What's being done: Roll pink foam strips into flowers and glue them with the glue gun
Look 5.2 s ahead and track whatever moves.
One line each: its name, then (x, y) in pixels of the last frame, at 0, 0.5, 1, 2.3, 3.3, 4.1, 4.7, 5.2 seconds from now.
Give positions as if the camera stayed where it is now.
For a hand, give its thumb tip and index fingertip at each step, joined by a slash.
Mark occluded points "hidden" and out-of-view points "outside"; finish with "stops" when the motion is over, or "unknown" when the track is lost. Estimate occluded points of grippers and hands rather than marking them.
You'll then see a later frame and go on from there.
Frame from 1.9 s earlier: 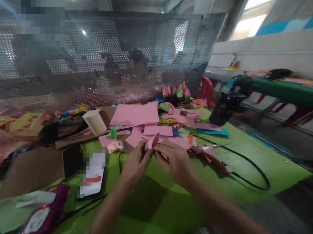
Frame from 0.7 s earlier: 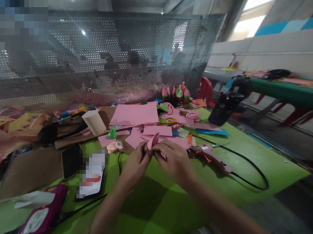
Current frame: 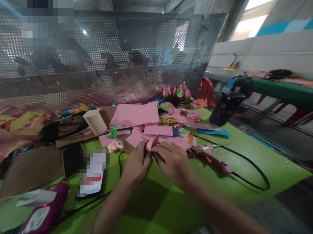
rolled pink foam flower: (153, 144) (152, 144) (151, 144) (147, 142) (146, 142) (141, 139) (144, 140) (144, 141)
pink hot glue gun: (208, 155) (208, 155) (208, 155) (208, 155) (208, 155) (208, 155) (208, 152) (196, 145)
left hand: (150, 150)/(152, 142) (148, 151)/(153, 142) (147, 149)/(151, 140) (143, 146)/(146, 136) (142, 146)/(146, 135) (136, 142)/(140, 133) (139, 144)/(143, 133) (139, 144)/(143, 133)
right hand: (155, 151)/(150, 151) (154, 153)/(150, 152) (155, 151)/(151, 153) (155, 154)/(150, 153) (157, 152)/(152, 150) (217, 158)/(214, 151) (213, 160)/(214, 159) (200, 153)/(196, 142)

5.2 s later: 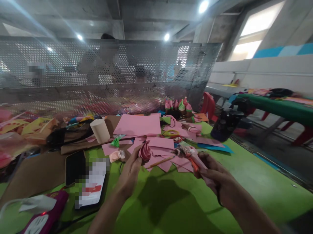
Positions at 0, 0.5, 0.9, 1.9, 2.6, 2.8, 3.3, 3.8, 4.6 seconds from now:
pink hot glue gun: (194, 159) (179, 163) (177, 157) (174, 158) (180, 158) (190, 158) (205, 171) stops
right hand: (199, 168)/(195, 157) (184, 169)/(179, 171) (180, 166)/(176, 169) (173, 166)/(178, 176) (178, 167)/(182, 178) (190, 166)/(190, 176) (209, 168)/(212, 170) (153, 160)/(148, 161) (153, 161)/(148, 162)

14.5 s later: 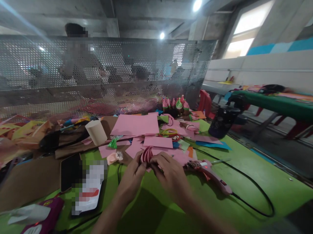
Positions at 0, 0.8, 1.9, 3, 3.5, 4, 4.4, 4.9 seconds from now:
rolled pink foam flower: (147, 155) (148, 150) (141, 150) (145, 152) (146, 153) (147, 153) (148, 154) (152, 160)
pink hot glue gun: (206, 169) (206, 169) (206, 169) (205, 169) (199, 166) (184, 162) (182, 161) (179, 159)
left hand: (147, 161)/(150, 153) (150, 165)/(150, 153) (146, 155)/(144, 154) (146, 156)/(145, 151) (145, 158)/(147, 153) (152, 169)/(150, 155) (154, 170)/(153, 156) (151, 170)/(153, 157)
right hand: (153, 164)/(150, 166) (156, 164)/(150, 162) (213, 172)/(211, 166) (218, 183)/(211, 170) (202, 176)/(194, 175) (184, 170)/(179, 171) (181, 170)/(175, 167) (178, 168)/(174, 167)

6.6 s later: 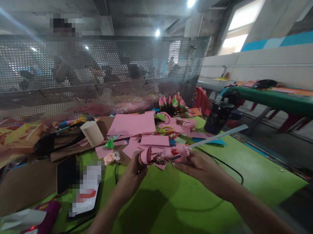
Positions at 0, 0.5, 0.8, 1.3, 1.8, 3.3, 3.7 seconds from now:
rolled pink foam flower: (146, 156) (146, 155) (145, 154) (144, 154) (142, 153) (144, 151) (143, 151)
pink hot glue gun: (174, 155) (173, 155) (174, 154) (177, 154) (200, 164) stops
right hand: (173, 161)/(179, 167) (172, 163)/(177, 168) (173, 162)/(180, 168) (177, 162)/(181, 168) (203, 168)/(212, 176) (150, 160)/(147, 163) (153, 159)/(149, 160)

